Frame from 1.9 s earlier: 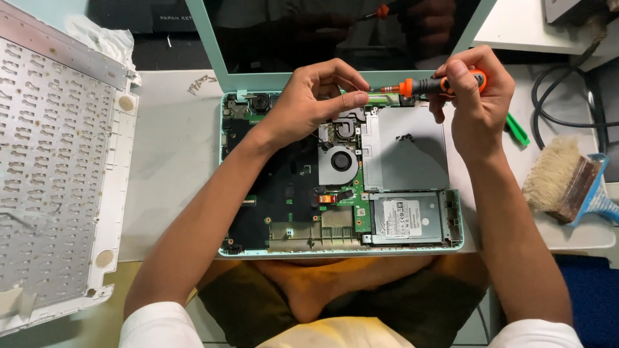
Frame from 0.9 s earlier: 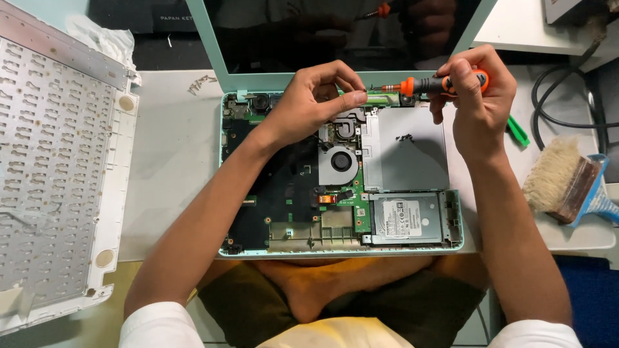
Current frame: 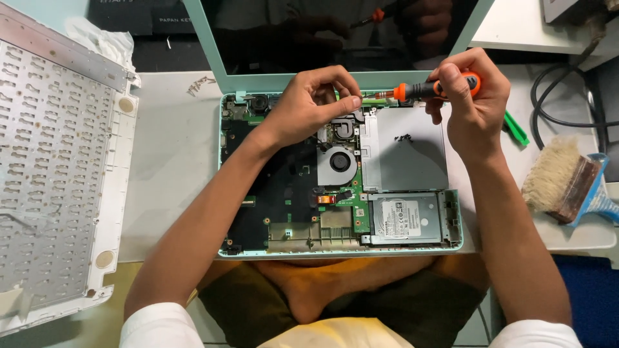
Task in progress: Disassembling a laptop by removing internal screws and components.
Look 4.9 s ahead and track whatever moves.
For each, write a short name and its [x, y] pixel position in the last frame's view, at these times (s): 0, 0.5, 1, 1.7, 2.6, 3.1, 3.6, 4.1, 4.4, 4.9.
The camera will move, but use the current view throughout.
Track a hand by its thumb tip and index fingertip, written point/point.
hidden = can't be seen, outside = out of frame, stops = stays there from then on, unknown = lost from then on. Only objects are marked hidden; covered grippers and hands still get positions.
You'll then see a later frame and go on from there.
orange and black screwdriver: [427, 90] [417, 98] [406, 110] [400, 113] [363, 99] [361, 96] [373, 98] [376, 97] [386, 91] [409, 85]
small black screw: [363, 98] [357, 103] [362, 128] [360, 130] hidden hidden hidden hidden hidden [362, 114]
left hand: [361, 102]/[356, 102] [353, 105]/[351, 107] [343, 110]/[350, 113] [346, 112]/[351, 116] [343, 124]/[347, 116] [343, 125]/[344, 119] [348, 124]/[344, 121] [346, 125]/[351, 119] [348, 127]/[355, 121] [359, 120]/[362, 113]
right hand: [446, 66]/[440, 80] [425, 101]/[432, 81] [406, 103]/[413, 98] [398, 108]/[408, 99] [336, 97]/[361, 84] [345, 100]/[366, 87] [334, 104]/[385, 87] [354, 102]/[362, 73] [353, 80]/[393, 86] [400, 57]/[417, 70]

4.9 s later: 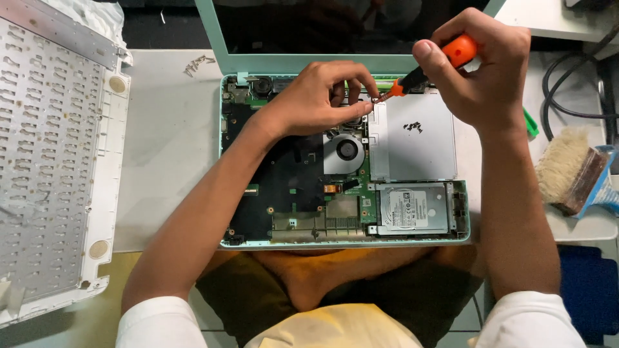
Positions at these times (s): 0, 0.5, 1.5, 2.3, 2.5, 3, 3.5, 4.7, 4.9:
orange and black screwdriver: [426, 71] [434, 71] [426, 79] [404, 97] [400, 97] [397, 98] [395, 104] [385, 104] [376, 99]
small black screw: [374, 101] [378, 101] [374, 98] [368, 138] [368, 138] hidden hidden hidden hidden
left hand: [370, 107]/[374, 100] [373, 107]/[373, 105] [369, 103]/[374, 102] [371, 94]/[374, 97] [372, 98]/[373, 100] [368, 98]/[370, 102] [357, 115]/[372, 109] [375, 128]/[373, 115] [369, 126]/[377, 116]
right hand: [418, 39]/[435, 54] [431, 36]/[447, 53] [419, 71]/[431, 69] [383, 98]/[398, 83] [377, 103]/[395, 85] [372, 106]/[390, 91] [369, 108]/[384, 100] [350, 114]/[371, 92] [364, 107]/[367, 82]

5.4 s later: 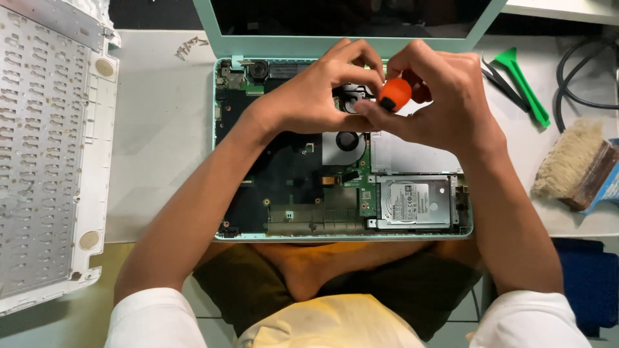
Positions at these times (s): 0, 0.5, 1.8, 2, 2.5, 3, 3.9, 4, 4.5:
orange and black screwdriver: [393, 96] [470, 67] [459, 82] [456, 70] [446, 56] [446, 47] [462, 39] [458, 41] [450, 50]
small black screw: hidden hidden [419, 133] [395, 124] [385, 91] [383, 65] [388, 56] [387, 57] [386, 64]
left hand: [379, 123]/[382, 105] [359, 101]/[381, 96] [357, 101]/[377, 100] [369, 114]/[385, 113] [382, 103]/[381, 102] [380, 70]/[384, 72] [383, 69]/[389, 61] [384, 70]/[388, 66] [381, 71]/[387, 71]
right hand: [357, 105]/[394, 76] [469, 36]/[473, 33] [457, 58]/[460, 60] [471, 40]/[464, 44] [478, 22]/[472, 25] [480, 46]/[474, 27] [509, 34]/[507, 20] [502, 38]/[502, 21] [485, 42]/[480, 32]

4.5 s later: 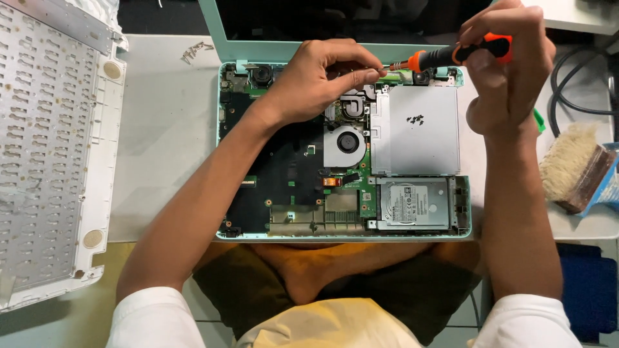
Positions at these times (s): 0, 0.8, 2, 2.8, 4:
orange and black screwdriver: [445, 56] [403, 120] [382, 149] stops
small black screw: [384, 70] [368, 159] hidden hidden hidden
left hand: [379, 76]/[385, 76] [373, 74]/[376, 82] [369, 73]/[366, 76] [365, 169]/[364, 161] [364, 167]/[377, 155]
right hand: [478, 49]/[473, 39] [393, 124]/[396, 114] [368, 157]/[382, 139] [357, 166]/[371, 144] [359, 156]/[364, 124]

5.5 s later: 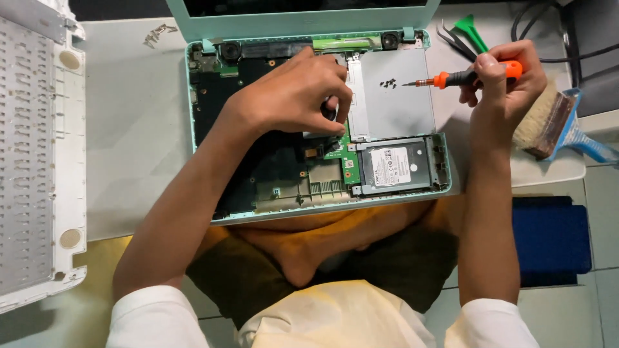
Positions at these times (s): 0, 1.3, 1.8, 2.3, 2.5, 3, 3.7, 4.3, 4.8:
orange and black screwdriver: [464, 77] [421, 95] [426, 91] [420, 91] [419, 91] [420, 94] [410, 102] [421, 98] [410, 101]
small black screw: hidden [367, 111] [365, 106] [361, 105] [362, 103] [359, 101] [354, 105] [361, 98] [354, 96]
left hand: [342, 130]/[332, 126] [364, 116]/[364, 111] [360, 113]/[361, 109] [356, 109]/[356, 106] [357, 110]/[356, 108] [350, 102]/[349, 105] [347, 104]/[346, 109] [351, 100]/[349, 104] [346, 97]/[344, 100]
right hand: [482, 60]/[482, 67] [433, 79]/[436, 81] [445, 75]/[442, 77] [437, 76]/[438, 79] [436, 79]/[438, 79] [439, 83]/[440, 81] [428, 100]/[430, 92] [445, 94]/[440, 89] [414, 110]/[431, 94]

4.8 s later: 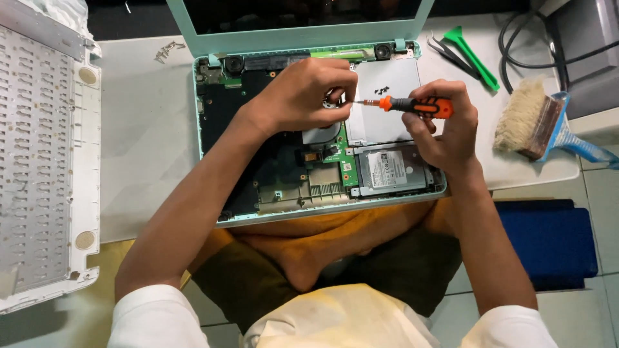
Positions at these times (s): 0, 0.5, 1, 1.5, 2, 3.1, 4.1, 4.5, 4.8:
orange and black screwdriver: [406, 104] [414, 124] [398, 126] [390, 129] [379, 124] [381, 124] [443, 87] stops
small black screw: [353, 102] [359, 145] [355, 149] [351, 149] hidden hidden hidden hidden hidden
left hand: [346, 103]/[343, 105] [342, 105]/[349, 108] [335, 100]/[344, 106] [332, 99]/[339, 105] [357, 162]/[362, 135] [359, 155]/[373, 133] [365, 111]/[380, 80] [379, 117]/[390, 85] [375, 117]/[387, 87]
right hand: [410, 113]/[425, 97] [409, 129]/[412, 113] [392, 136]/[390, 122] [382, 138]/[382, 121] [353, 134]/[376, 108] [353, 135]/[391, 112] [456, 78]/[459, 81] stops

